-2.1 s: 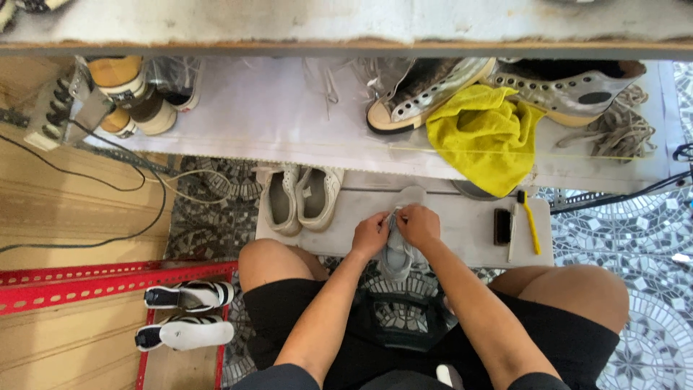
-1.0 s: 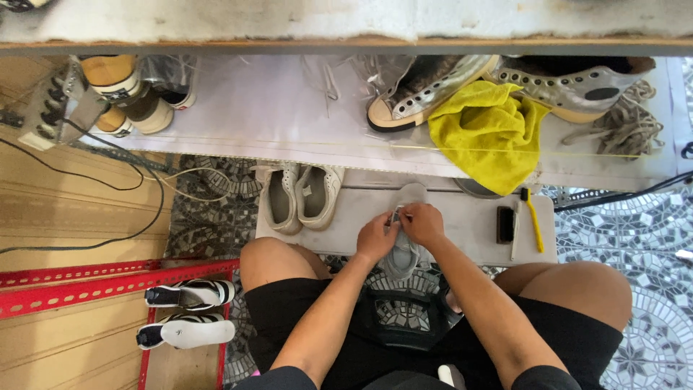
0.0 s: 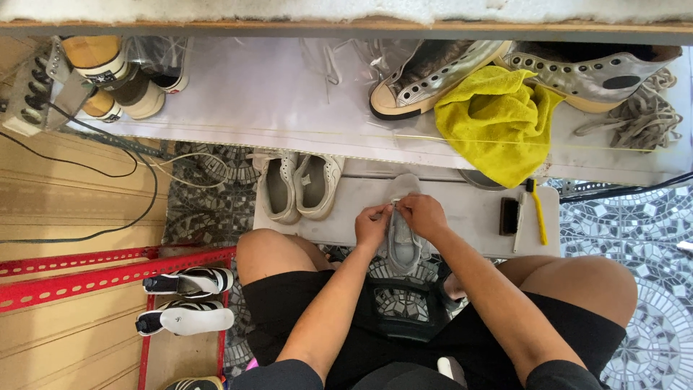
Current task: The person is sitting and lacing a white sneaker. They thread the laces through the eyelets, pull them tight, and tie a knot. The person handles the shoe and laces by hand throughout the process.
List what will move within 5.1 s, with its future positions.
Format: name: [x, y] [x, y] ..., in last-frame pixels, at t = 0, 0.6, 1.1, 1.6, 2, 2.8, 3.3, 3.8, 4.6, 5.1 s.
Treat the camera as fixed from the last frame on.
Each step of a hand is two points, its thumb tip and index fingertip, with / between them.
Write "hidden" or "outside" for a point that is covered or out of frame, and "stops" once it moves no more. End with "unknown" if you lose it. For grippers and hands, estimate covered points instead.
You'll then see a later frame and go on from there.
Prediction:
white and grey sneaker: [404, 227] [416, 231] [469, 270] [501, 329] [518, 351] [513, 349] [519, 351] [512, 347] [520, 364] [518, 364]
white shoelace: [395, 205] [419, 219] [501, 269] [531, 341] [549, 360] [544, 364] [548, 358] [540, 351] [547, 371] [540, 369]
left hand: [392, 205]/[387, 205] [428, 228]/[409, 206] [475, 348]/[473, 293] outside/[512, 371] outside outside/[530, 376] outside outside outside outside
right hand: [401, 207]/[399, 208] [425, 213]/[421, 211] [484, 290]/[484, 303] [513, 358]/[519, 366] [534, 371]/[532, 382] [526, 375]/[535, 383] [528, 378]/[534, 380] [524, 359]/[530, 375] [537, 373]/outside [533, 375]/outside

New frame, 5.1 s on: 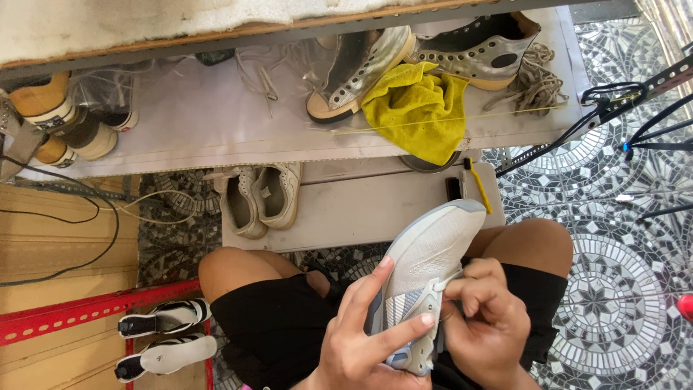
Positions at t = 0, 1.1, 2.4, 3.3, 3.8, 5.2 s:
white and grey sneaker: [423, 280] [401, 284] [372, 237] [370, 246] [346, 263] [375, 226]
white shoelace: [445, 283] [423, 279] [383, 228] [406, 214] [397, 231] [372, 212]
left hand: [435, 369]/[427, 319] [391, 335]/[390, 291] [387, 286]/[362, 250] [371, 282]/[358, 237] [341, 280]/[336, 237] [363, 213]/[357, 214]
right hand: [443, 290]/[471, 317] [462, 267]/[455, 254] [385, 234]/[387, 231] [496, 174]/[481, 185] [484, 194]/[485, 192] [387, 234]/[394, 236]

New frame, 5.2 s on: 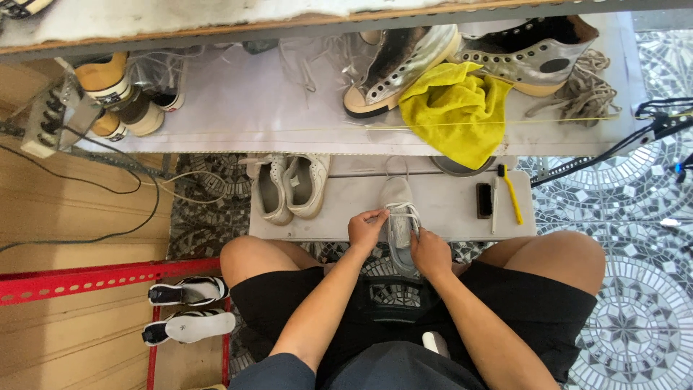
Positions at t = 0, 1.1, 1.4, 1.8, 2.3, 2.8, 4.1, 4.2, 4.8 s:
white shoelace: [398, 210] [405, 215] [403, 212] [395, 216] [376, 221] [360, 229] [399, 215] [399, 216] [395, 218]
left hand: [389, 210]/[383, 211] [356, 215]/[353, 208] [395, 215]/[386, 216] [375, 212]/[370, 218] [330, 221]/[330, 228] [283, 243]/[285, 250] [392, 216]/[389, 226] [390, 219]/[386, 227] [374, 229]/[374, 236]
right hand: [411, 233]/[419, 237] [416, 241]/[425, 244] [412, 233]/[424, 232] [423, 237]/[429, 237] [425, 241]/[428, 237] [426, 243]/[430, 235] [417, 235]/[424, 231] stops

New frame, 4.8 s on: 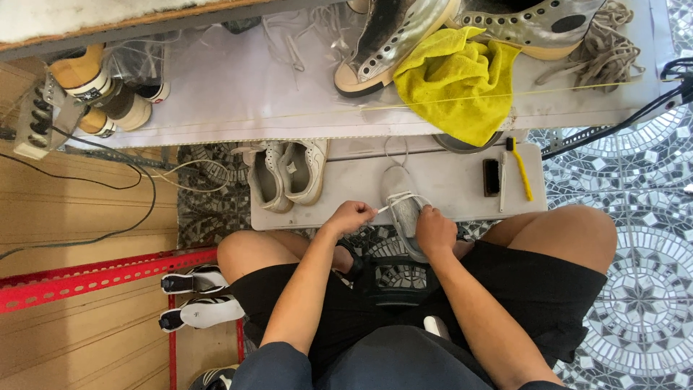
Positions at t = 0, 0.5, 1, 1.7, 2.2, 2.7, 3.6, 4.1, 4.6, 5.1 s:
white and grey sneaker: [405, 210] [402, 207] [402, 208] [399, 215] [388, 204] [384, 201] [379, 209] [379, 209] [379, 209] [381, 204]
white shoelace: [395, 200] [392, 202] [397, 199] [399, 196] [416, 185] [463, 191] [404, 261] [421, 251] [428, 252] [455, 241]
left hand: [374, 214]/[374, 221] [377, 228]/[376, 230] [383, 215]/[377, 214] [409, 231]/[403, 241] [373, 210]/[368, 215] [363, 206]/[364, 199] [421, 237]/[407, 252] [423, 240]/[431, 253] [447, 315]/[455, 324] [401, 218]/[390, 212]
right hand: [425, 216]/[429, 217] [420, 215]/[425, 206] [415, 210]/[426, 204] [408, 192]/[408, 191] [459, 184]/[461, 187] [588, 191]/[591, 186] [445, 373]/[449, 369] [466, 384]/[445, 370] [439, 278]/[425, 288] [535, 312]/[516, 332]

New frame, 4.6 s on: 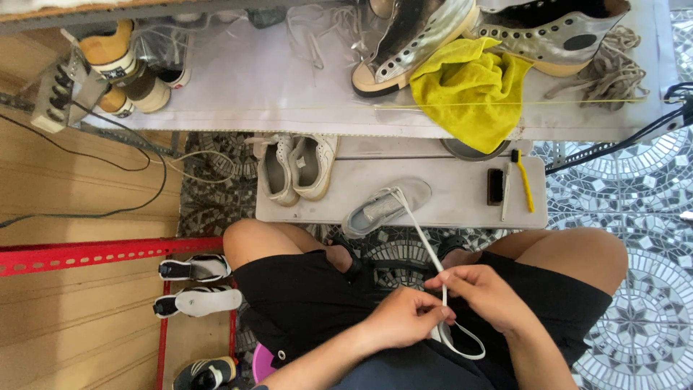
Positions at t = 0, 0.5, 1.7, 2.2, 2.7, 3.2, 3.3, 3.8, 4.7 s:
white and grey sneaker: [387, 208] [387, 204] [388, 207] [386, 212] [406, 250] [421, 274] [420, 271] [414, 266] [404, 275]
white shoelace: [431, 251] [460, 239] [468, 263] [396, 207] [435, 217] [447, 254] [448, 253] [441, 250] [426, 280]
left hand: [447, 311]/[454, 320] [405, 219]/[395, 213] [400, 223]/[394, 212] [393, 216]/[393, 215] [402, 256]/[407, 253] [416, 280]/[423, 278] [418, 279]/[423, 277] [426, 284]/[413, 277] [423, 281]/[416, 275]
right hand: [441, 275]/[427, 284] [536, 304]/[516, 324] [649, 375]/[621, 352] [692, 218]/[692, 200] [667, 196]/[666, 186] [443, 268]/[438, 261] [443, 267]/[439, 255] [435, 271]/[440, 246] [429, 274]/[434, 260]

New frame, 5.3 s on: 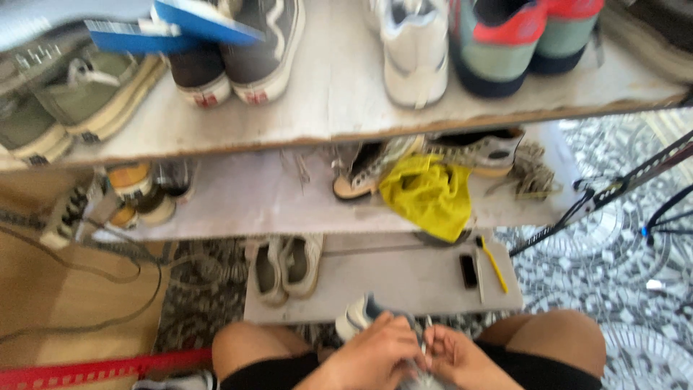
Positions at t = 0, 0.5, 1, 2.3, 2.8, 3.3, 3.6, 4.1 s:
white and grey sneaker: [384, 347] [370, 320] [380, 321] [408, 307] [413, 321] [412, 327] [413, 333] [415, 338]
white shoelace: [427, 336] [423, 335] [420, 334] [429, 293] [436, 307] [432, 313] [434, 319] [438, 323]
left hand: [416, 377]/[417, 368] [417, 337]/[401, 348] [414, 347]/[399, 347] [419, 301]/[414, 298] [427, 316]/[412, 316] [433, 317]/[418, 320] [430, 317]/[431, 326] [423, 314]/[437, 332]
right hand: [419, 361]/[432, 352] [424, 328]/[423, 328] [417, 338]/[428, 331] [425, 297]/[436, 283] [430, 316]/[445, 297] [427, 314]/[436, 298] [431, 320]/[445, 313] [433, 324]/[447, 318]

